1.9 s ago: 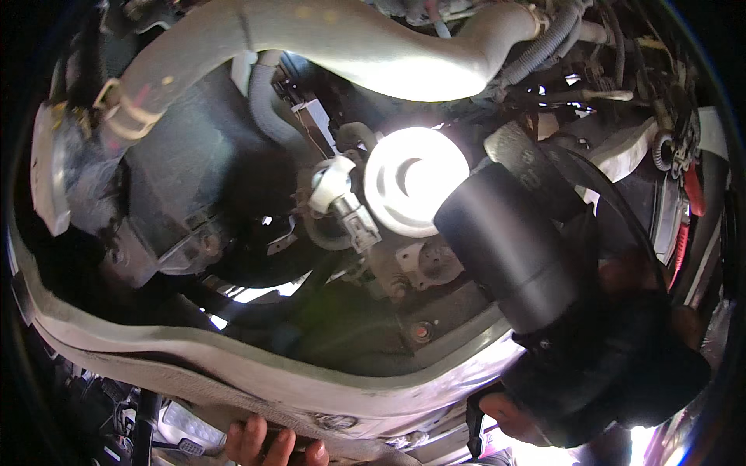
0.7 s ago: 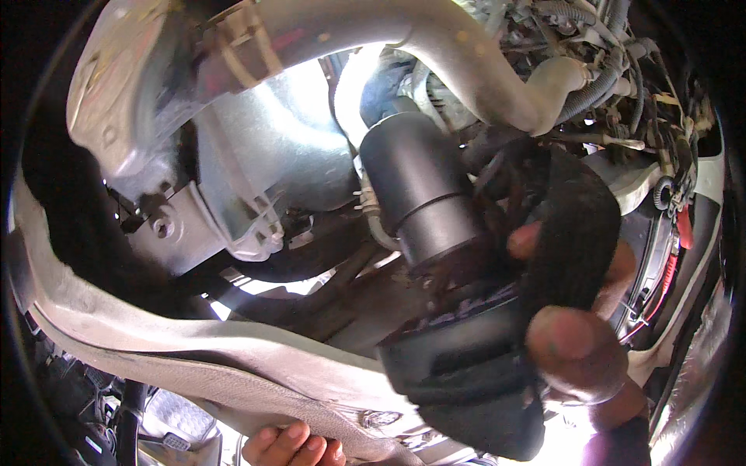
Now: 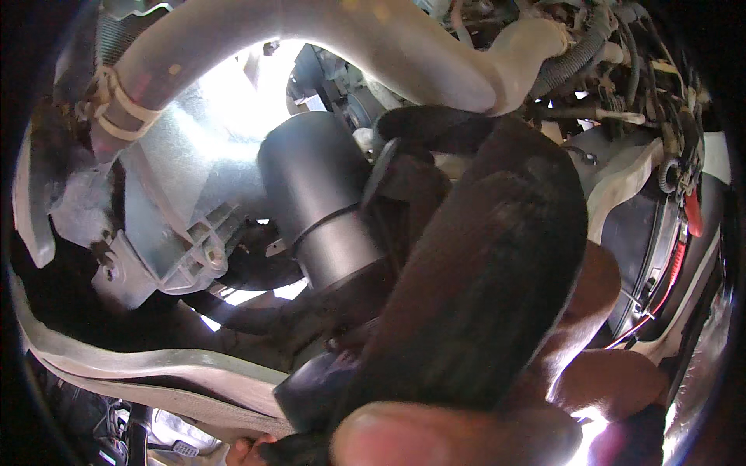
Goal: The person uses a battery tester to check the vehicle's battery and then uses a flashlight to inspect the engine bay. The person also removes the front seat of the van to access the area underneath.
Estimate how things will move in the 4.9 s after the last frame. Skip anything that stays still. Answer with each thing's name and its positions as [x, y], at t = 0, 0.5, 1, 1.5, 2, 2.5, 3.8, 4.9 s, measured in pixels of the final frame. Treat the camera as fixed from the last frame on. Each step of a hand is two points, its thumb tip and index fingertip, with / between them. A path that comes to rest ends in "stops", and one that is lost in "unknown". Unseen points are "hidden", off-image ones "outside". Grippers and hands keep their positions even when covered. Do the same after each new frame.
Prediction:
black headlamp flashlight with strap: [390, 291] [346, 330] [353, 323] [341, 317] [344, 326] hidden [578, 269] [546, 220]
left hand: [310, 453]/[293, 448] [307, 450]/[305, 452] [308, 460]/[306, 460] [301, 458]/[297, 457] [302, 461]/[300, 460] [301, 446]/[301, 448] [311, 463]/[306, 458] [306, 456]/[310, 456]
right hand: [461, 448]/[616, 262] [422, 443]/[538, 336] [422, 428]/[511, 338] [424, 421]/[494, 349] [451, 412]/[601, 328] unknown

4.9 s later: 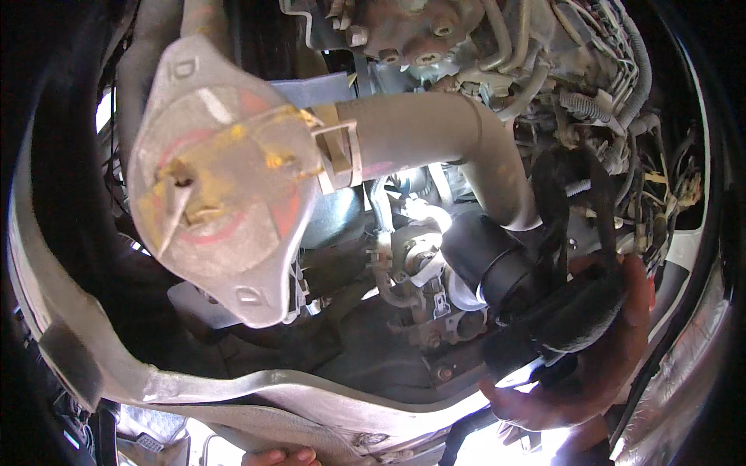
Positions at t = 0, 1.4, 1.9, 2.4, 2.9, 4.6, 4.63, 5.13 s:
black headlamp flashlight with strap: [536, 297] [472, 303] [460, 363] [603, 335] [631, 316] [684, 177] [694, 161] hidden
left hand: [303, 464]/[307, 464] outside/[284, 448] [296, 465]/[291, 444] [292, 454]/[296, 444] [295, 462]/[293, 451] [294, 446]/[299, 445] [294, 446]/[300, 445] [292, 440]/[295, 434]
right hand: [479, 371]/[600, 279] [435, 367]/[459, 366] [429, 425]/[426, 445] [547, 387]/[657, 327] [599, 380]/[686, 296] unknown

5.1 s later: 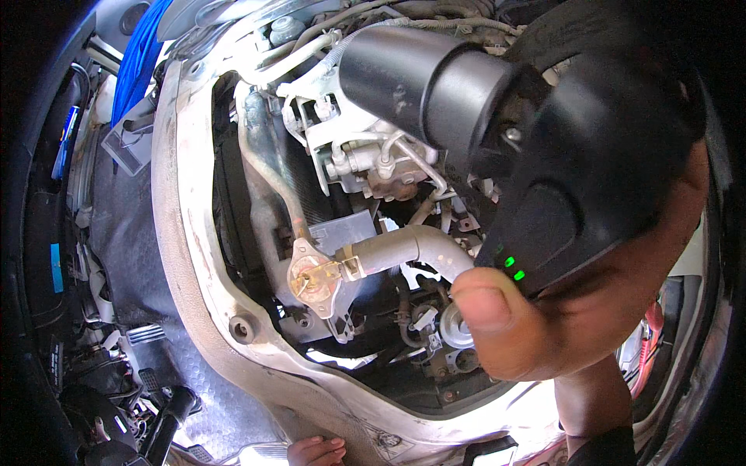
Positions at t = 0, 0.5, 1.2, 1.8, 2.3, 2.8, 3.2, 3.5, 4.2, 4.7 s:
black headlamp flashlight with strap: [530, 146] [563, 94] [515, 231] [423, 275] [431, 240] [446, 171] [436, 151] [439, 163] [471, 313] [420, 375]
left hand: [334, 453]/[337, 448] [332, 454]/[337, 450] [330, 455]/[337, 452] [351, 463]/[356, 458] outside/[362, 465] outside/[358, 463] outside/[354, 459] outside outside/[337, 464] [309, 464]/[309, 456]
right hand: [477, 260]/[653, 70] [529, 196]/[631, 52] [501, 313]/[600, 158] [430, 367]/[501, 205] [433, 313]/[482, 190] [468, 294]/[513, 170] [463, 284]/[495, 171] [469, 296]/[499, 194] [452, 383]/[473, 327] [419, 416]/[427, 399]

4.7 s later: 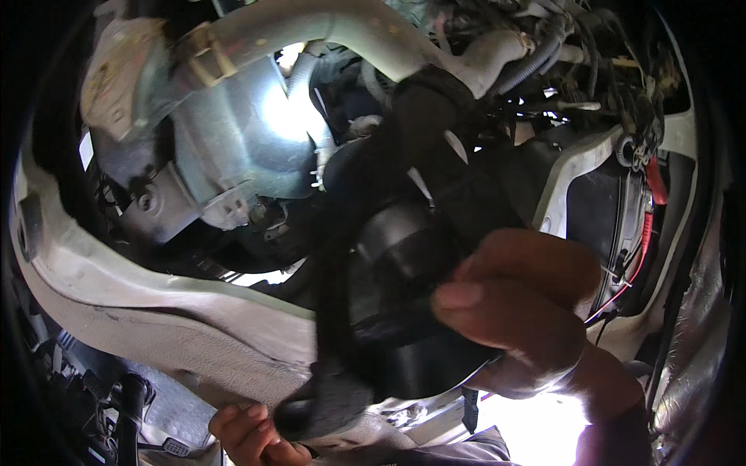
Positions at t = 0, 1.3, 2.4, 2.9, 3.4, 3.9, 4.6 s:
black headlamp flashlight with strap: [396, 262] [550, 199] hidden outside outside outside outside
left hand: [267, 436]/[262, 423] [257, 423]/[259, 418] outside/[303, 454] [450, 443]/[446, 426] [437, 388]/[415, 381] [429, 389]/[406, 379] outside/[421, 445]
right hand: [407, 342]/[426, 307] [523, 281]/[554, 195] unknown

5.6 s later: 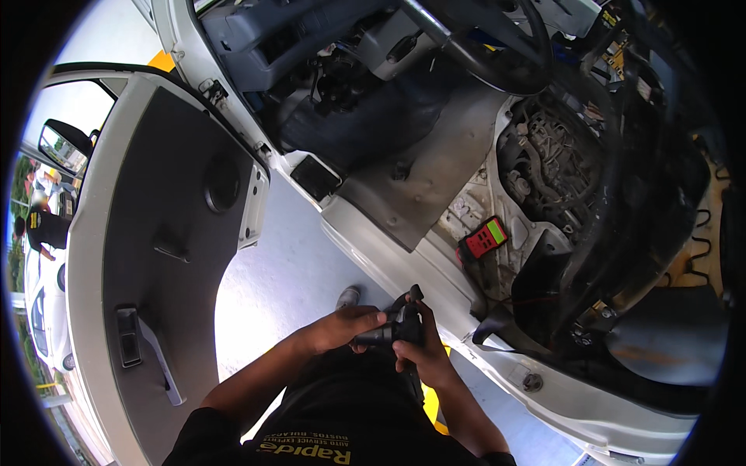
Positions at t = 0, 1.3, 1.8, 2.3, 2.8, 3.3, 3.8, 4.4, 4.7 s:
black headlamp flashlight with strap: [396, 330] [388, 315] [418, 318] [456, 409] [429, 331] [361, 296] [351, 278] [338, 294] [334, 291]
left hand: [385, 313]/[383, 333] [354, 301]/[362, 299] [324, 210]/[323, 217] [450, 262]/[449, 256] [415, 320]/[434, 318] [337, 281]/[379, 282] [335, 258]/[368, 274] [334, 285]/[348, 291] [331, 272]/[346, 288]
right hand: [394, 344]/[412, 301] [395, 321]/[410, 303] [397, 332]/[449, 315] [433, 411]/[478, 413] [442, 342]/[445, 324] [546, 322]/[559, 316] [549, 319]/[561, 311] [571, 274]/[585, 266] [575, 273]/[584, 270]

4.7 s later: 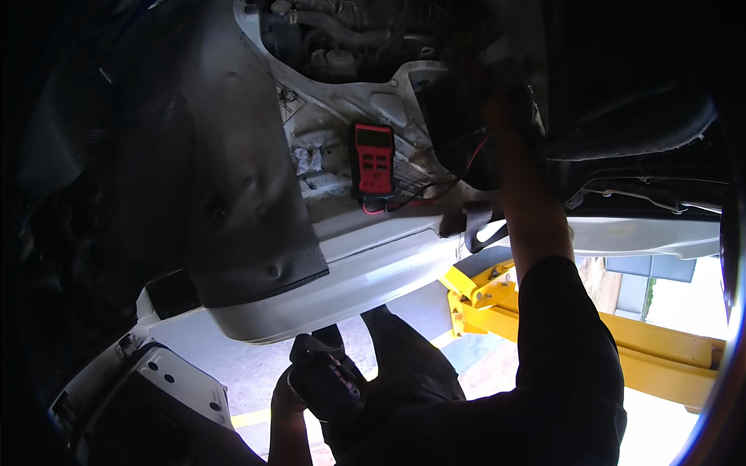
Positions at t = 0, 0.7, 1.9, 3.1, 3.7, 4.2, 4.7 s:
black headlamp flashlight with strap: [326, 379] [322, 280] [272, 276] [276, 318] [366, 459] outside [437, 453]
red battery tester with clamp leads: [374, 162] [374, 162] [374, 162] [385, 169] [499, 439] [500, 452] [502, 456]
left hand: [301, 373]/[327, 360] [306, 293]/[312, 253] [248, 317]/[262, 302] [275, 367]/[269, 329] [387, 454]/[377, 447] outside/[434, 460] [445, 464]/[442, 458]
right hand: [478, 88]/[481, 76] [352, 257]/[354, 218] [471, 61]/[473, 57] [364, 157]/[367, 139] [483, 442]/[450, 445] outside outside

